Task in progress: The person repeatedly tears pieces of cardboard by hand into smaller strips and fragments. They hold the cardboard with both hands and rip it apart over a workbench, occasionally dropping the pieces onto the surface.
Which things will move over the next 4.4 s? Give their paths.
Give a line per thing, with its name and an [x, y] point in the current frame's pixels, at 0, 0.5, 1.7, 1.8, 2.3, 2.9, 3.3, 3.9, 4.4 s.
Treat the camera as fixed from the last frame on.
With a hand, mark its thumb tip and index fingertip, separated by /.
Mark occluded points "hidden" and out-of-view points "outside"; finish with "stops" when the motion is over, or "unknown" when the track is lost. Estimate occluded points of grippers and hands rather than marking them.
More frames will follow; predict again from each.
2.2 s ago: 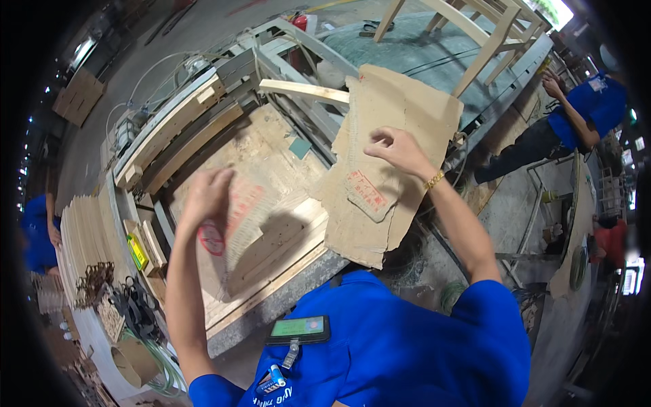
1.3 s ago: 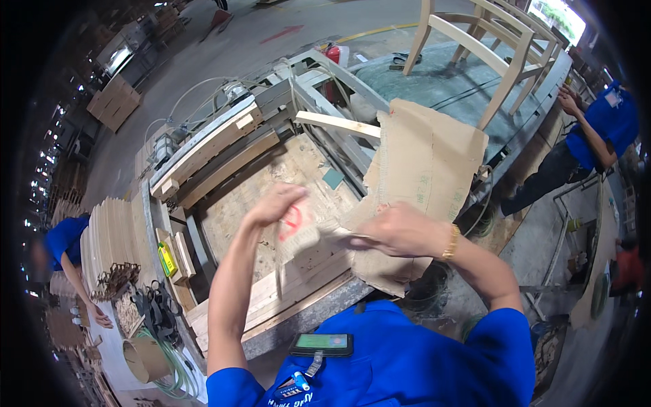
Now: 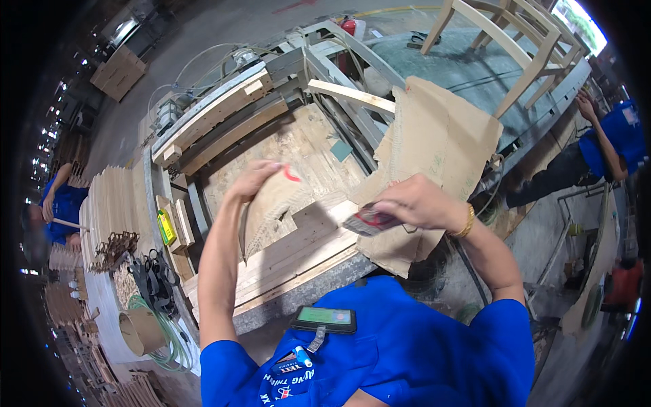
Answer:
cardboard piece with red print: [273, 209] [340, 202] [353, 195] [356, 203] [332, 221] [354, 173] hidden hidden hidden
left hand: [280, 164]/[286, 170] [356, 181]/[351, 182] [356, 179]/[349, 182] [348, 196]/[338, 196] [338, 196]/[333, 206] [334, 159]/[335, 165] [410, 206]/[390, 178] [416, 206]/[404, 176] [413, 219]/[403, 196]
right hand: [378, 210]/[379, 205] [376, 184]/[380, 188] [372, 193]/[371, 187] [371, 185]/[369, 179] [346, 208]/[354, 202] [437, 183]/[437, 183] [430, 200]/[439, 197] [411, 241]/[440, 218] [410, 231]/[442, 213]

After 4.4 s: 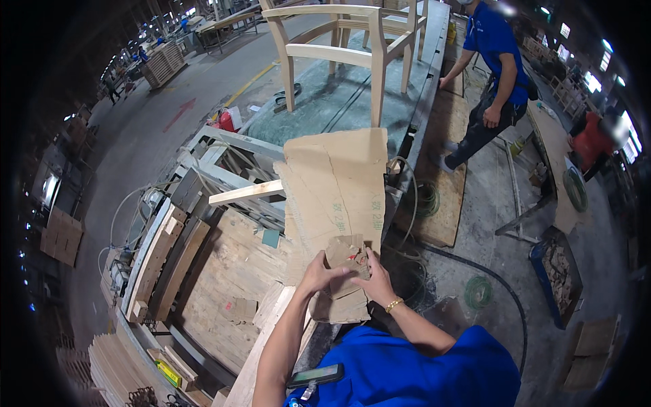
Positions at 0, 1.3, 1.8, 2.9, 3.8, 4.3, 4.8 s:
long tapered cardboard strip: [310, 229] [310, 229] [310, 229] [321, 227] [307, 264] [288, 315] [294, 304]
stack of red-printed cardboard scraps: [346, 259] [237, 338] [237, 315] hidden hidden [235, 311] [235, 311]
left hand: [347, 269]/[330, 254] [239, 336]/[230, 343] [226, 327]/[217, 335] [309, 229]/[304, 228] [298, 264]/[301, 244] [304, 273]/[304, 270] [311, 266]/[310, 271]
right hand: [353, 279]/[371, 246] [347, 273]/[346, 264] [343, 279]/[340, 268] [352, 275]/[360, 260] [355, 219]/[335, 216] [317, 244]/[317, 243] [317, 259]/[315, 249]

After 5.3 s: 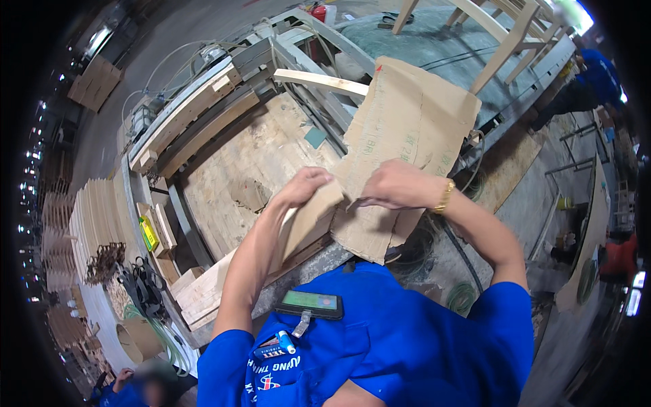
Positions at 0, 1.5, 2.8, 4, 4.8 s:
long tapered cardboard strip: [305, 226] [321, 201] [327, 201] stops
stack of plain cardboard scraps: [371, 201] [390, 199] stops
left hand: [331, 177]/[331, 186] [341, 168]/[331, 172] [340, 177]/[333, 183] [336, 188]/[325, 194] [337, 170]/[334, 175]
right hand: [369, 200]/[376, 192] [372, 166]/[378, 162] [356, 183]/[360, 184] [359, 185]/[358, 178] [366, 171]/[370, 165]

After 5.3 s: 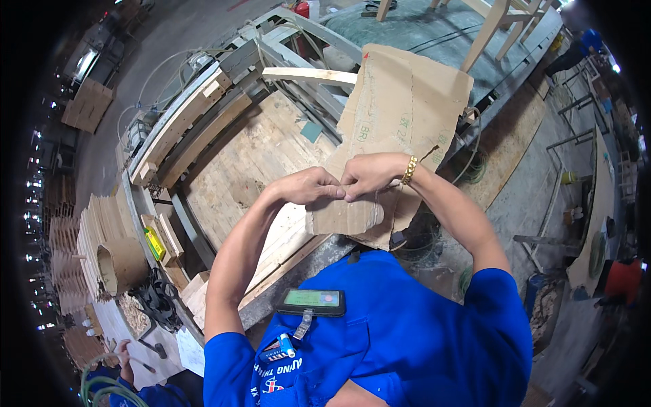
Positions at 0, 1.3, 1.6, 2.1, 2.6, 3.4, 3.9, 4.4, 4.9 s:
stack of red-printed cardboard scraps: [246, 191] [246, 191] [246, 191] [246, 191] [246, 191] [254, 193] [254, 192] [310, 150] [317, 140]
stack of plain cardboard scraps: hidden [393, 170] [399, 195] [323, 148] [259, 179] [250, 189] hidden hidden hidden
left hand: [345, 194]/[332, 200] [394, 181]/[383, 168] [402, 179]/[392, 162] [330, 160]/[324, 149] [263, 184]/[264, 180] [243, 191]/[246, 199] [245, 189]/[250, 190] [301, 146]/[303, 149] [244, 211]/[242, 215]
right hand: [347, 199]/[356, 192] [402, 183]/[415, 161] [412, 220]/[416, 182] [414, 222]/[420, 195] [272, 175]/[272, 163] [264, 200]/[265, 185] [258, 200]/[256, 189] [314, 154]/[320, 142] [327, 152]/[340, 139]

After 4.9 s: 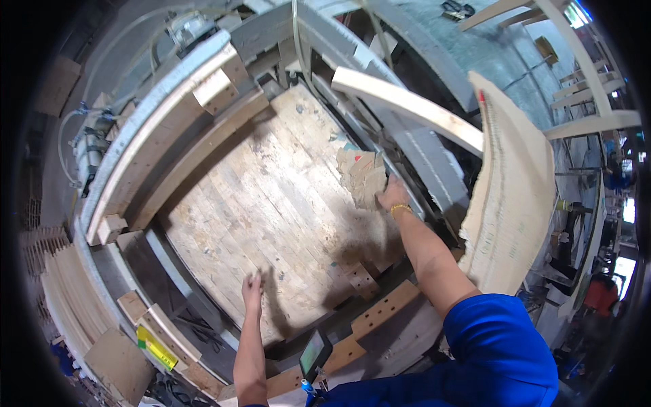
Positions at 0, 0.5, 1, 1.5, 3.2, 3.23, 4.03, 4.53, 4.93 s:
wide torn cardboard strip: [493, 203] [493, 203] [472, 250] [400, 352] [396, 405] outside [374, 406] [348, 406] outside
left hand: [260, 271]/[253, 268] [301, 302]/[297, 286] [456, 302]/[453, 284] [392, 400]/[379, 398] outside outside outside outside outside
right hand: [375, 195]/[391, 176] [479, 272]/[476, 254] [483, 294]/[486, 279] [445, 384]/[441, 372] outside outside outside outside outside

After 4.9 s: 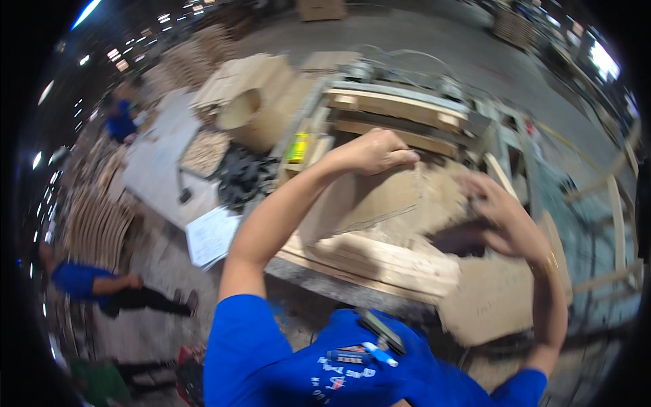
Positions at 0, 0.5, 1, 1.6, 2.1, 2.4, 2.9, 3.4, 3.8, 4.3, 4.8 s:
wide torn cardboard strip: [364, 201] [385, 236] [368, 240] [387, 226] [368, 231] [346, 219] [351, 241] [347, 261] [370, 261] [371, 253] [332, 244]
bunch of brown cardboard scraps: [463, 236] [455, 242] [433, 249] [449, 239] [435, 246] [427, 238] [489, 210] [467, 215] [464, 217] [457, 220] [444, 226]
left hand: [416, 158]/[406, 163] [411, 229]/[404, 220] [420, 229]/[406, 226] [400, 218]/[394, 215] [418, 230]/[406, 222] [382, 182]/[381, 189] [369, 200]/[359, 208] [347, 238]/[344, 226] [386, 240]/[384, 234] [394, 224]/[385, 230] [342, 208]/[339, 213]
right hand: [472, 239]/[463, 222] [452, 236]/[449, 218] [441, 245]/[442, 237] [451, 238]/[450, 232] [430, 235]/[433, 224] [443, 258]/[441, 243] [495, 206]/[494, 203] [473, 214]/[476, 214] [402, 235]/[401, 230] [403, 242]/[421, 239] [457, 249]/[457, 251]

